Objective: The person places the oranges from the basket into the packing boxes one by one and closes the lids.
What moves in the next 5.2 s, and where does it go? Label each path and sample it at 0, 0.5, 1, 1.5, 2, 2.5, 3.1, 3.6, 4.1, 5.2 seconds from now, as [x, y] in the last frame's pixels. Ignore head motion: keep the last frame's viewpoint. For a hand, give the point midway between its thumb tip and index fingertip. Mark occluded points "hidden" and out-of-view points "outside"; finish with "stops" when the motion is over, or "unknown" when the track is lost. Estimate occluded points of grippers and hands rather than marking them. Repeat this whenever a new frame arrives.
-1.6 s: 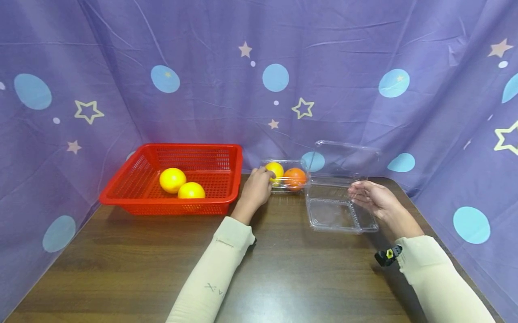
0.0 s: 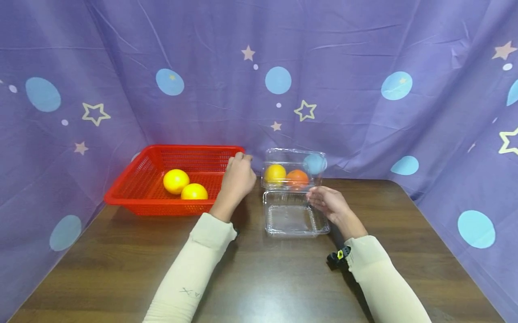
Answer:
yellow orange: [194, 194] [194, 194] [194, 194] [198, 193] [199, 193] [198, 189] [201, 179] [211, 170] [228, 169] [267, 193]
left hand: [244, 164] [216, 172] [199, 181] [196, 187] [197, 191] [201, 191] [206, 178] [216, 170] [233, 171] [273, 197]

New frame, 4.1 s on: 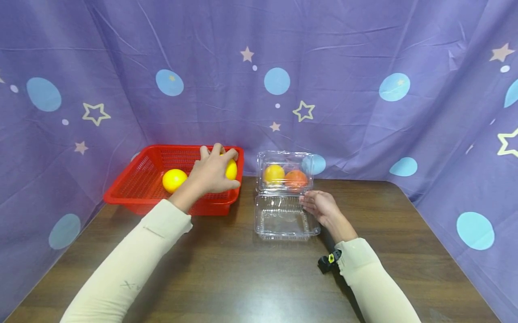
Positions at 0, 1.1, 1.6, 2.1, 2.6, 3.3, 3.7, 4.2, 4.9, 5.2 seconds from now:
yellow orange: [226, 169] [265, 193] [276, 206] [279, 211] [277, 213] stops
left hand: [231, 171] [271, 197] [281, 211] [279, 212] [278, 207] [240, 187] [216, 173] [192, 169] [182, 179] [177, 182]

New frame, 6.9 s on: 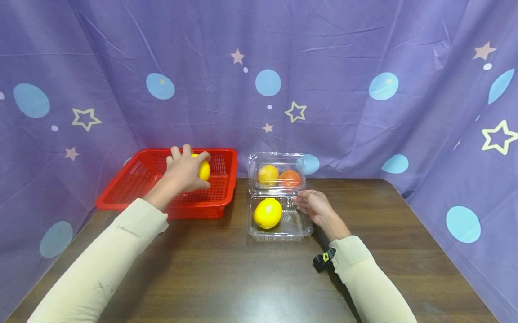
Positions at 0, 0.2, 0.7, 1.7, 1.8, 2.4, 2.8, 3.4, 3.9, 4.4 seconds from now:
yellow orange: [199, 169] [208, 169] [234, 175] [284, 203] [284, 203] [295, 211] [295, 213] [294, 216] stops
left hand: [202, 172] [210, 173] [237, 180] [288, 209] [289, 209] [295, 212] [298, 211] [296, 216] [297, 216] [288, 195]

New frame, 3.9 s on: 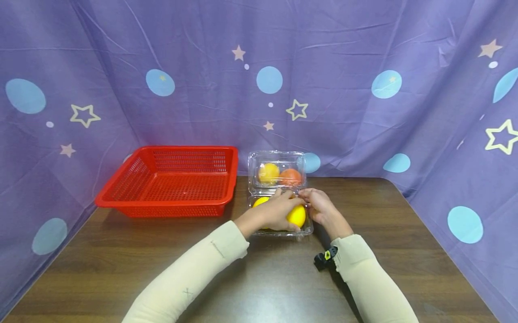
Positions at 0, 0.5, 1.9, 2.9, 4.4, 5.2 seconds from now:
left hand: [298, 215] [289, 194] [252, 155] [248, 156] [245, 194] [244, 227]
right hand: [293, 192] [292, 192] [292, 193] [302, 184] [307, 198] [305, 227]

